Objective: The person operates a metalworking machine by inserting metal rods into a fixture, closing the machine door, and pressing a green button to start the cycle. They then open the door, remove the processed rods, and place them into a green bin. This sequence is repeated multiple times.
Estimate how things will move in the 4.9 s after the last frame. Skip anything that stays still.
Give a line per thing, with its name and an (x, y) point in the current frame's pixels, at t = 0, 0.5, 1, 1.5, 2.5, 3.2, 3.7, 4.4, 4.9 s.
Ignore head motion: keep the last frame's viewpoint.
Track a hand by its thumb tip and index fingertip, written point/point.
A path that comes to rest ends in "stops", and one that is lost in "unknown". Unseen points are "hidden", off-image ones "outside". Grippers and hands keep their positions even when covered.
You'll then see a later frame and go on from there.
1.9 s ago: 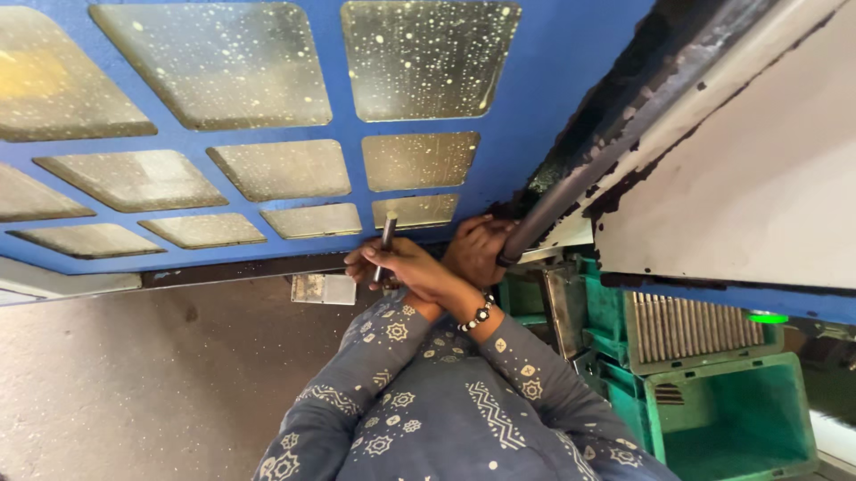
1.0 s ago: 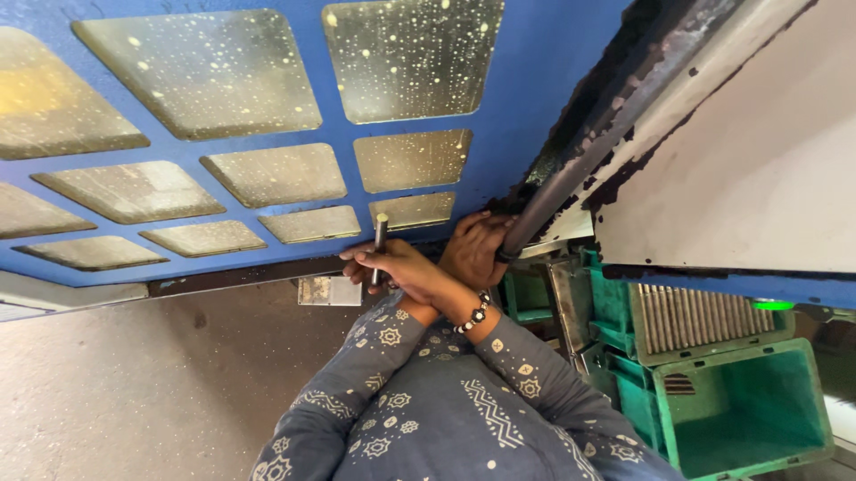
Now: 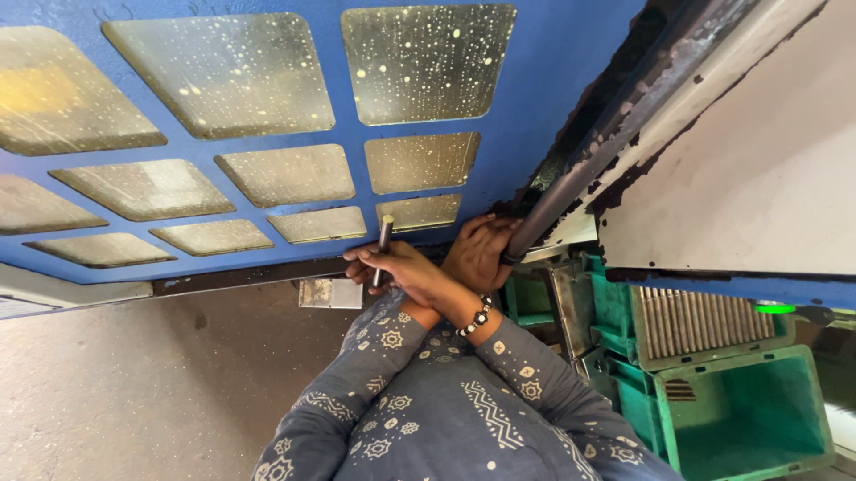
dark steel rod: (381, 251) (381, 250) (380, 248) (385, 249) (400, 267) (411, 274) (430, 255) (429, 244) (423, 249)
left hand: (517, 253)/(512, 228) (519, 255)/(513, 228) (519, 253)/(511, 226) (523, 256)/(511, 226) (533, 234)/(509, 213) (521, 223)/(501, 212) (518, 223)/(500, 217) (525, 230)/(507, 220) (528, 229)/(511, 218)
right hand: (365, 252)/(349, 258) (366, 252)/(348, 258) (364, 250)/(349, 258) (371, 246)/(357, 251) (386, 272)/(383, 271) (407, 287)/(394, 279) (428, 268)/(411, 253) (430, 237)/(409, 240) (423, 237)/(402, 245)

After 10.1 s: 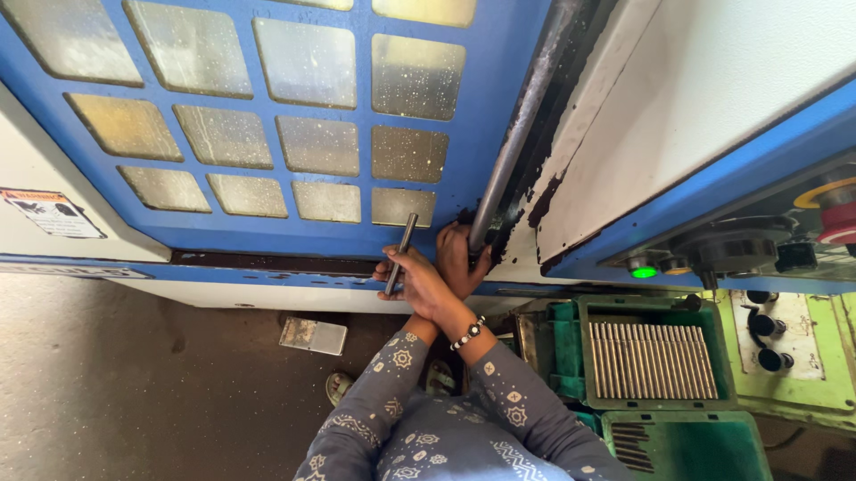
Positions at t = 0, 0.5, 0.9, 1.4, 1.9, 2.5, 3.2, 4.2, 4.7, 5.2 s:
left hand: (488, 247)/(474, 233) (487, 247)/(473, 229) (488, 248)/(474, 230) (488, 249)/(474, 230) (489, 248)/(473, 229) (489, 249)/(473, 229) (488, 249)/(474, 229) (486, 256)/(476, 231) (485, 263)/(477, 229) (481, 268)/(482, 234)
right hand: (391, 252)/(386, 251) (392, 252)/(386, 252) (392, 252)/(386, 251) (391, 252)/(387, 252) (392, 252)/(387, 251) (391, 253)/(386, 251) (392, 253)/(387, 252) (393, 245)/(381, 249) (415, 220)/(379, 236) (415, 222)/(379, 237)

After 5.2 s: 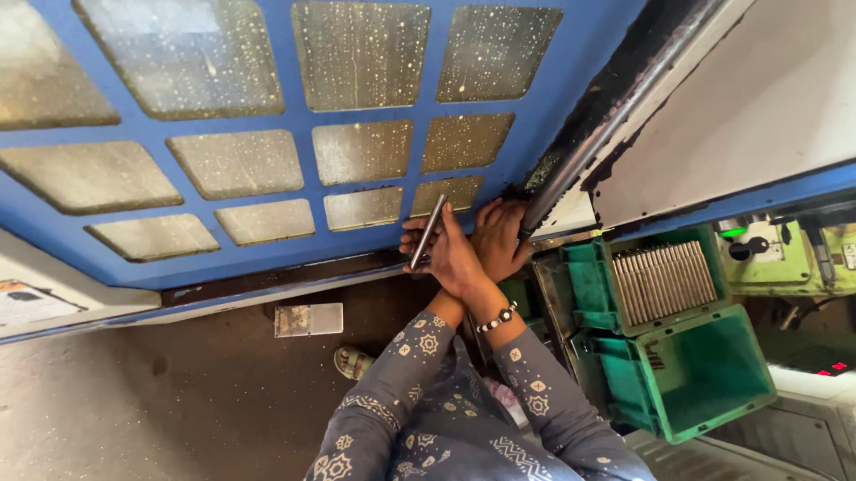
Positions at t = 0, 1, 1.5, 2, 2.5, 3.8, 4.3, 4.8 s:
blue sliding machine door with windows: (361, 116) (361, 116) (361, 116) (361, 116) (361, 116) (361, 116) (361, 116) (256, 122)
dark steel rod: (428, 232) (417, 245) (408, 260) (415, 248) (416, 250) (439, 238) (448, 263) (552, 313)
left hand: (527, 240)/(527, 206) (516, 257)/(515, 223) (517, 256)/(514, 226) (515, 249)/(508, 221) (516, 244)/(511, 216) (521, 238)/(515, 207) (533, 234)/(521, 203) (478, 243)/(465, 217)
right hand: (451, 206)/(408, 228) (415, 220)/(414, 253) (397, 256)/(395, 264) (410, 238)/(390, 245) (400, 255)/(392, 260) (429, 232)/(413, 242) (447, 301)/(420, 273) (556, 345)/(545, 306)

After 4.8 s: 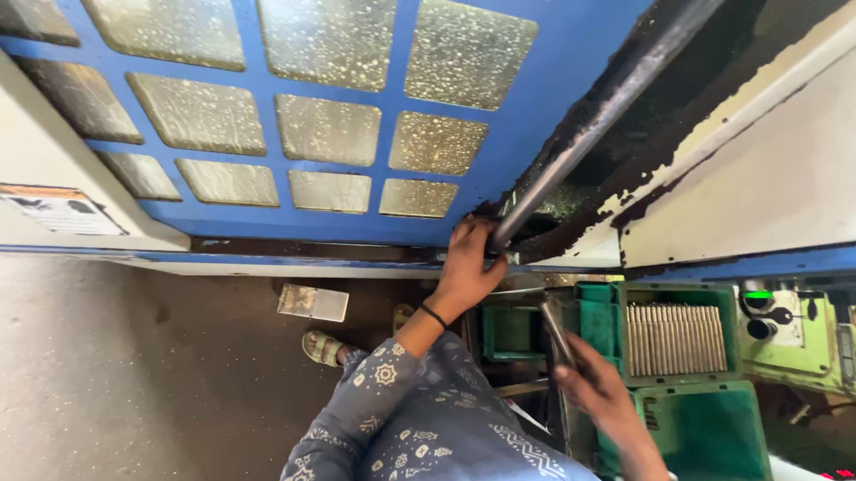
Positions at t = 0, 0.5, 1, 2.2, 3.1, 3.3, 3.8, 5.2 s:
blue sliding machine door with windows: (329, 91) (211, 77) (166, 68) (16, 45) (16, 57) (23, 65) (59, 79) (275, 230)
dark steel rod: (559, 339) (511, 326) (484, 280) (340, 111) (331, 85) (329, 90) (318, 85) hidden
shiny machined steel rod: hidden hidden hidden (339, 95) (353, 104) (347, 113) (316, 138) (694, 348)
left hand: (501, 256)/(493, 228) (442, 245)/(430, 226) (415, 240)/(401, 223) (256, 223)/(250, 220) (256, 224)/(250, 219) (254, 226)/(250, 219) (256, 225)/(253, 216) (294, 221)/(276, 206)
right hand: (558, 372)/(553, 332) (517, 335)/(522, 323) (499, 264)/(491, 265) (389, 95)/(367, 88) (351, 72)/(343, 81) (343, 71)/(336, 84) (295, 103)/(339, 93) (699, 336)/(726, 311)

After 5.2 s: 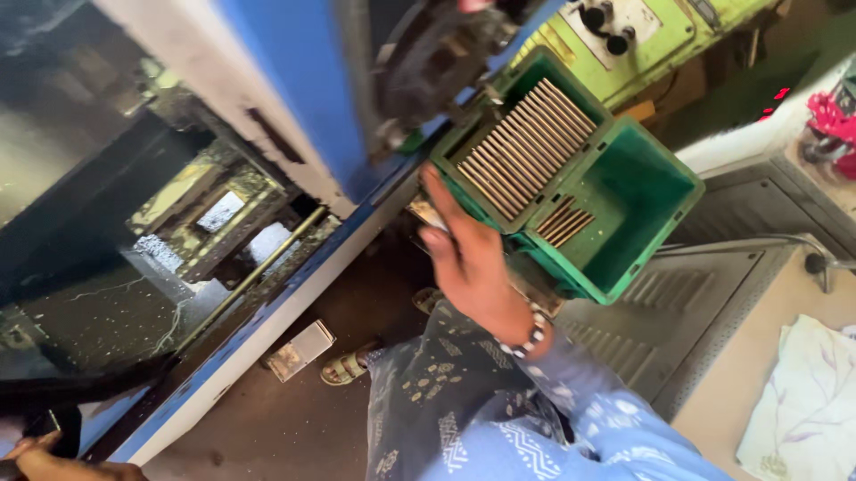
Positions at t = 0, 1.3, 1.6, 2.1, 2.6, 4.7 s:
blue sliding machine door with windows: (107, 417) hidden (202, 285) (202, 285) (202, 285) hidden
shiny machined steel rod: (439, 227) (507, 200) (507, 200) (507, 200) (507, 200) hidden
dark steel rod: hidden hidden hidden hidden (370, 443) outside
left hand: (68, 430)/(36, 436) (290, 280)/(246, 261) (301, 396)/(277, 389) (360, 466)/(338, 459) outside unknown
right hand: (425, 219)/(428, 170) (574, 209)/(584, 180) (549, 220)/(576, 179) (565, 194)/(561, 189) (380, 432)/(373, 417) outside

